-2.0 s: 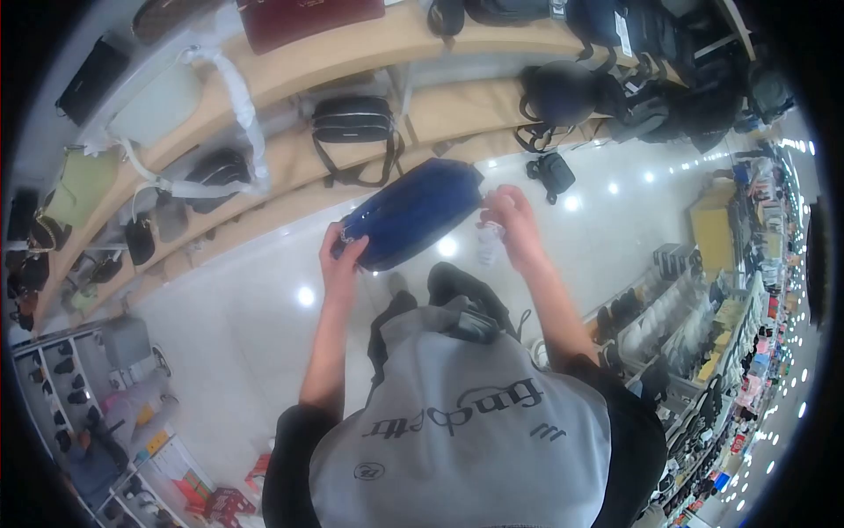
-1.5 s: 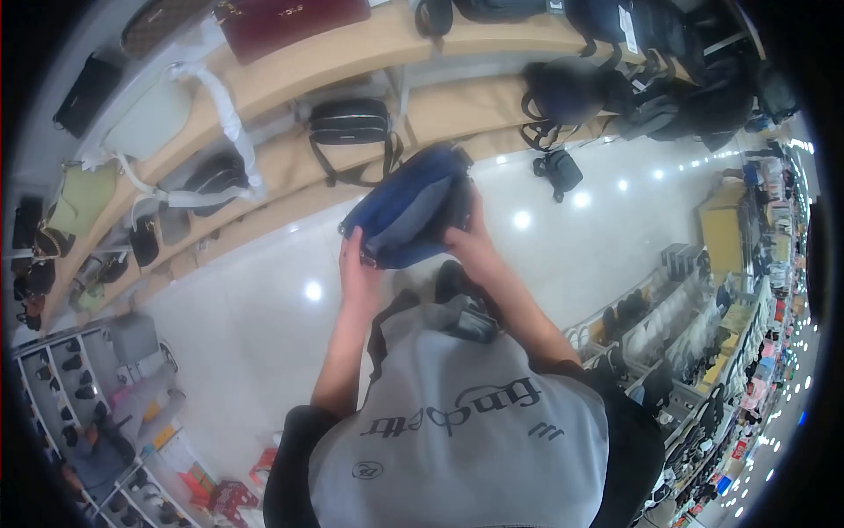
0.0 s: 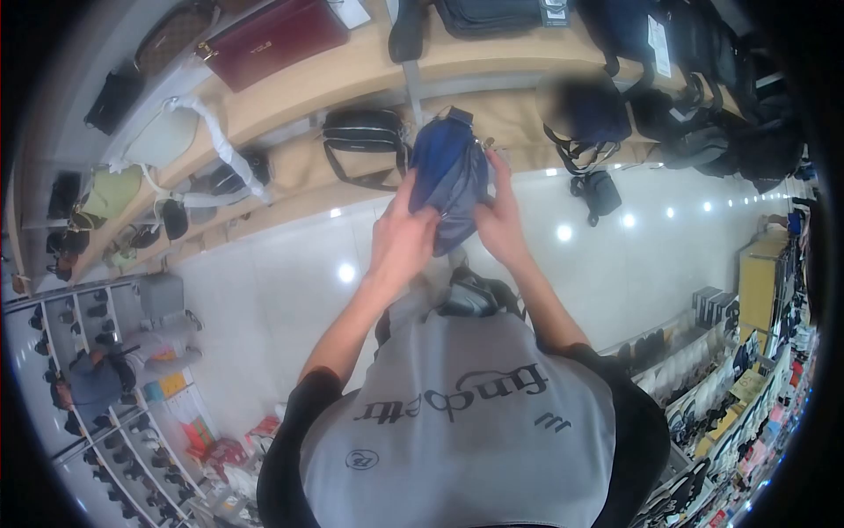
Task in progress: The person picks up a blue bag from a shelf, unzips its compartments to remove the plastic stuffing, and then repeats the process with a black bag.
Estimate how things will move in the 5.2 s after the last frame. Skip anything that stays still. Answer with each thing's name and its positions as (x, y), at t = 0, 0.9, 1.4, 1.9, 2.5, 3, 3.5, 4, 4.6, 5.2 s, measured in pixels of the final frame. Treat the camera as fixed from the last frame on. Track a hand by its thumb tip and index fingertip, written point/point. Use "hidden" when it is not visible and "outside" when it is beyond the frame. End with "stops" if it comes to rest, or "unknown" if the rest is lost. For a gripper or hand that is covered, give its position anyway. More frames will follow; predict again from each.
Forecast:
blue zippered bag: (447, 178) (446, 183) (442, 189) (445, 222) (432, 236) (420, 229) (367, 235) (379, 272) (454, 269) (503, 215)
left hand: (436, 223)/(435, 213) (419, 232)/(423, 222) (418, 233)/(416, 227) (426, 244)/(427, 207) (397, 193)/(431, 199) (381, 185)/(418, 189) (335, 200)/(378, 198) (354, 210)/(387, 198) (435, 209)/(457, 212) (464, 187)/(490, 190)
right hand: (477, 205)/(491, 150) (446, 226)/(450, 225) (460, 211)/(489, 183) (468, 228)/(473, 200) (475, 210)/(482, 191) (458, 204)/(462, 186) (396, 287)/(395, 277) (426, 218)/(422, 198) (526, 249)/(532, 245) (542, 291)/(551, 276)

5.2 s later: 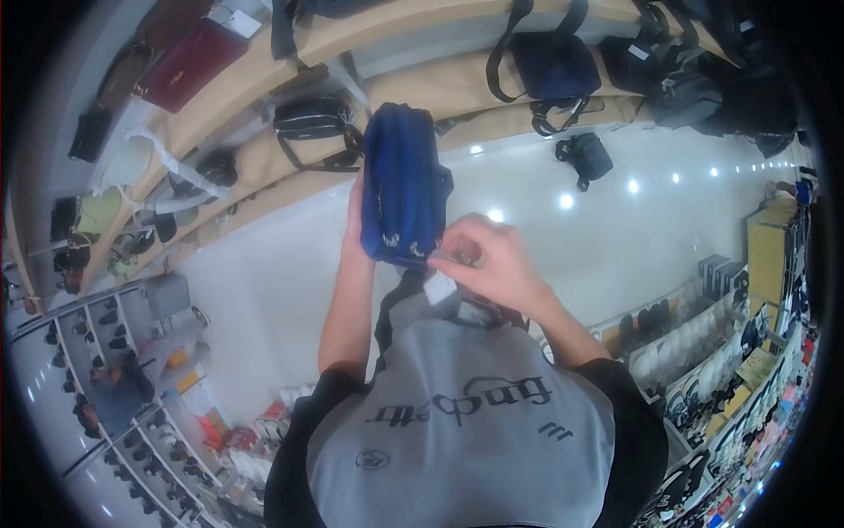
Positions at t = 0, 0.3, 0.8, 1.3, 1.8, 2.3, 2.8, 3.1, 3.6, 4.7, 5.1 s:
blue zippered bag: (402, 185) (401, 175) (373, 173) (340, 215) (314, 218) (334, 188) (322, 189) (316, 192) (347, 202) (330, 188) (322, 200)
left hand: (372, 161)/(403, 160) (369, 161)/(400, 151) (347, 173)/(375, 159) (314, 194)/(344, 182) (303, 221)/(320, 191) (306, 178)/(302, 160) (278, 179)/(283, 166) (264, 175)/(266, 162) (315, 191)/(317, 180) (304, 202)/(304, 171) (292, 186)/(321, 178)
right hand: (440, 263)/(450, 246) (435, 253)/(433, 233) (416, 231)/(408, 221) (349, 163)/(384, 131) (322, 217)/(346, 151) (354, 197)/(375, 131) (353, 191)/(370, 132) (370, 191)/(365, 132) (347, 172)/(387, 132) (338, 201)/(378, 127) (315, 199)/(354, 136)

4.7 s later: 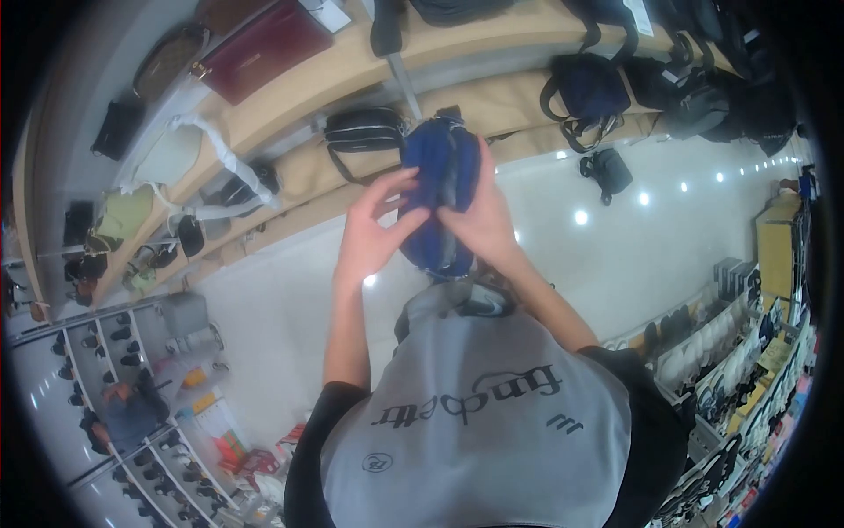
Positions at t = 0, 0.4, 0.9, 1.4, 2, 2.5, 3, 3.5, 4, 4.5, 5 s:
blue zippered bag: (439, 191) (419, 204) (407, 227) (395, 226) (418, 229) (406, 187) (409, 180) (421, 209) (423, 218) (439, 189) (438, 190)
left hand: (418, 203)/(416, 171) (375, 191)/(404, 185) (364, 202)/(394, 183) (368, 200)/(385, 162) (385, 207)/(407, 179) (381, 181)/(402, 174) (375, 175)/(400, 167) (388, 190)/(404, 169) (388, 194)/(415, 190) (402, 187)/(390, 167) (377, 184)/(371, 174)
right hand: (441, 205)/(483, 136) (436, 199)/(465, 141) (452, 154)/(445, 148) (464, 205)/(465, 198) (502, 152)/(499, 163) (421, 280)/(432, 269) (427, 255)/(428, 232) (457, 166)/(462, 161) (432, 195)/(449, 150) (469, 182)/(481, 135) (479, 178)/(491, 133)

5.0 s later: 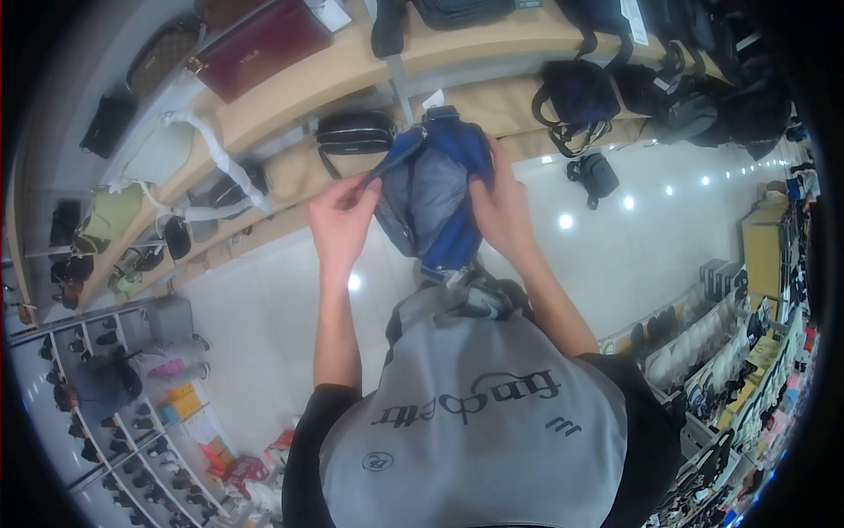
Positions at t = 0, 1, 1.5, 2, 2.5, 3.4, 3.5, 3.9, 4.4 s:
blue zippered bag: (435, 193) (445, 193) (434, 214) (420, 226) (416, 230) (433, 209) (437, 204) (433, 201) (421, 180)
left hand: (374, 186)/(367, 176) (392, 200)/(391, 192) (399, 205)/(394, 198) (374, 202)/(375, 201) (374, 206)/(376, 207) (415, 229)/(410, 223) (423, 234)/(419, 224) (402, 159)/(418, 151) (384, 152)/(400, 143)
right hand: (477, 181)/(489, 137) (412, 243)/(416, 223) (442, 185)/(441, 181) (416, 236)/(418, 217) (442, 199)/(442, 190) (467, 161)/(469, 151) (473, 159)/(473, 148) (456, 151)/(454, 138) (459, 216)/(453, 195)

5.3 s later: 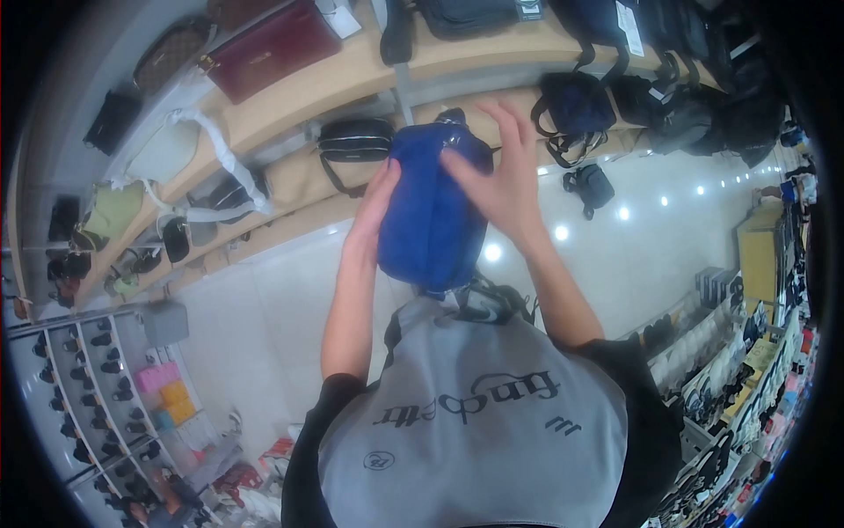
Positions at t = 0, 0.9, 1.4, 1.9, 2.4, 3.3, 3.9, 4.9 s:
blue zippered bag: (433, 206) (440, 188) (430, 217) (420, 206) (414, 206) (417, 223) (391, 226) (376, 239)
left hand: (396, 156)/(413, 149) (388, 184)/(381, 188) (383, 183)/(412, 182) (387, 177)/(391, 158) (372, 176)/(380, 158) (374, 187)/(380, 162) (343, 187)/(360, 170) (392, 225)/(406, 195)
right hand: (449, 157)/(478, 108) (465, 181)/(492, 126) (441, 192)/(472, 143) (453, 177)/(455, 167) (441, 200)/(446, 174) (447, 169)/(463, 174) (435, 165)/(437, 175) (442, 205)/(454, 188)

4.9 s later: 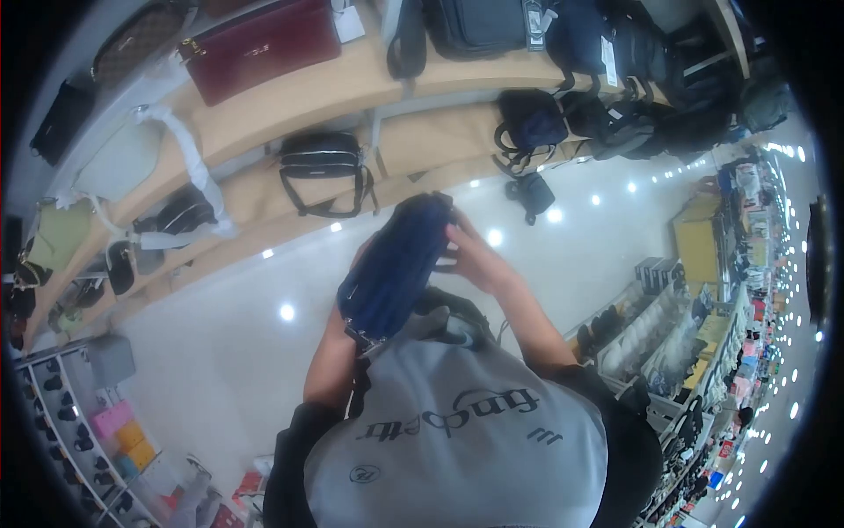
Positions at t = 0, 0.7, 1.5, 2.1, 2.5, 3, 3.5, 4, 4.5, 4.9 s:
blue zippered bag: (396, 267) (456, 166) (445, 132) (453, 129) (450, 123) (420, 130) stops
black bag with silver zippers: (319, 154) (319, 154) (319, 154) (319, 154) (319, 154) (319, 154) (319, 154) (316, 175) (305, 196) (266, 296)
left hand: (405, 250)/(413, 217) (417, 170)/(429, 168) (412, 161)/(413, 160) (351, 325)/(354, 327) (334, 335)/(339, 336) (311, 395)/(314, 394) (295, 390)/(300, 388) (279, 396)/(285, 393) (251, 363)/(254, 362) (252, 335)/(252, 311)
right hand: (443, 226)/(441, 207) (473, 154)/(456, 161) (457, 117)/(464, 127) (437, 128)/(434, 137) (451, 118)/(443, 130) (416, 259)/(417, 252) (365, 212)/(366, 180) (318, 174)/(325, 152) (323, 209)/(328, 184) (283, 323)/(289, 272)

